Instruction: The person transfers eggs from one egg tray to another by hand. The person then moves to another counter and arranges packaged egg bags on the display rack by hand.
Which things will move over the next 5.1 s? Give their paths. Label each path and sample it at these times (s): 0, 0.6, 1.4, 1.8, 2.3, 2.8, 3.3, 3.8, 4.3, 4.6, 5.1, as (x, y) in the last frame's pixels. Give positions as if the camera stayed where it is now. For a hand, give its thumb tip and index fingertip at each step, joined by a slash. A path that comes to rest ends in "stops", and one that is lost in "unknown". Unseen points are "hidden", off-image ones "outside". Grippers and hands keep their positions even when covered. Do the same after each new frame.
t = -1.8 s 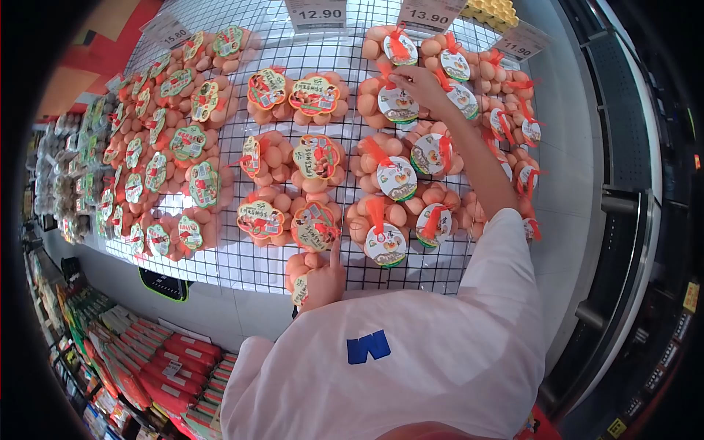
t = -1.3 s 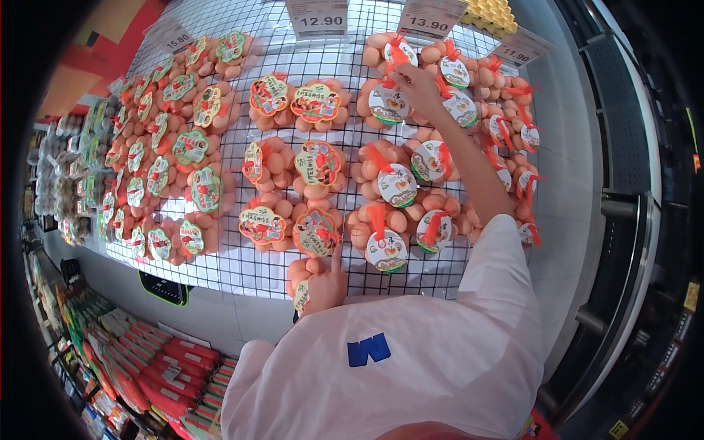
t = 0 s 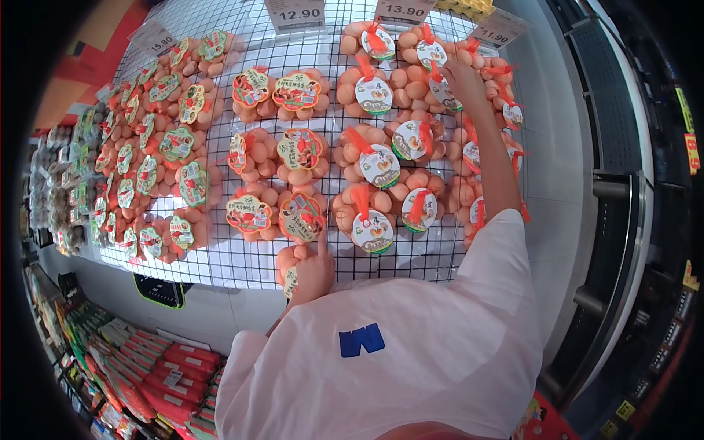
egg net bag with round white label: (368, 158) (368, 158) (373, 160) (372, 146) stops
egg net bag with round white label: (419, 200) (419, 200) (419, 200) (419, 200) (419, 200) (419, 200) (417, 205) (419, 222) (421, 211) stops
left hand: (329, 256)/(317, 230) (328, 256)/(323, 237) (374, 152)/(366, 149) (372, 132)/(363, 130) (366, 128)/(362, 125) (377, 190)/(368, 185) (371, 224)/(362, 222) (373, 212)/(363, 211) (372, 207)/(367, 204) (372, 215)/(368, 209) (327, 267)/(329, 260)
right hand: (440, 69)/(444, 71) (423, 120)/(428, 118) (444, 132)/(444, 130) (446, 129)/(444, 131) (442, 129)/(442, 130) (440, 174)/(440, 165) (436, 201)/(435, 194) (438, 217)/(438, 210) (437, 208)/(438, 202) (436, 209)/(435, 202) (430, 219)/(437, 201)

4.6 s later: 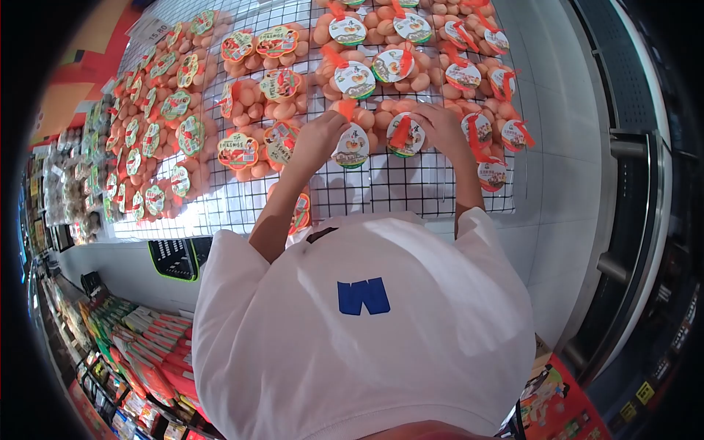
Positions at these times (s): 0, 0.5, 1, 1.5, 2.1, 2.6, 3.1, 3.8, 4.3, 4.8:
egg net bag with orange flower-shaped label: (297, 210) (297, 210) (297, 210) (294, 204) (277, 204) stops
egg net bag with orange flower-shaped label: (240, 51) (240, 51) (240, 51) (240, 51) (240, 51) (240, 51) (241, 53) (238, 29) (239, 22) (240, 23)
egg net bag with orange flower-shaped label: (280, 45) (280, 45) (280, 45) (280, 45) (280, 45) (280, 45) (276, 45) (275, 24) (284, 9) (282, 7)
left hand: (347, 128)/(344, 124) (303, 182)/(304, 173) (261, 230)/(260, 224) (235, 212)/(236, 205) (227, 191)/(230, 187) (199, 105)/(200, 97) (234, 45)/(234, 40) (226, 16)/(225, 18) (230, 10)/(227, 12) (231, 13)/(229, 14)
right hand: (414, 117)/(413, 111) (411, 130)/(415, 110) (317, 213)/(310, 201) (278, 218)/(281, 214) (255, 218)/(253, 215) (250, 114)/(255, 108) (272, 37)/(279, 34) (271, 6)/(276, 8) outside outside

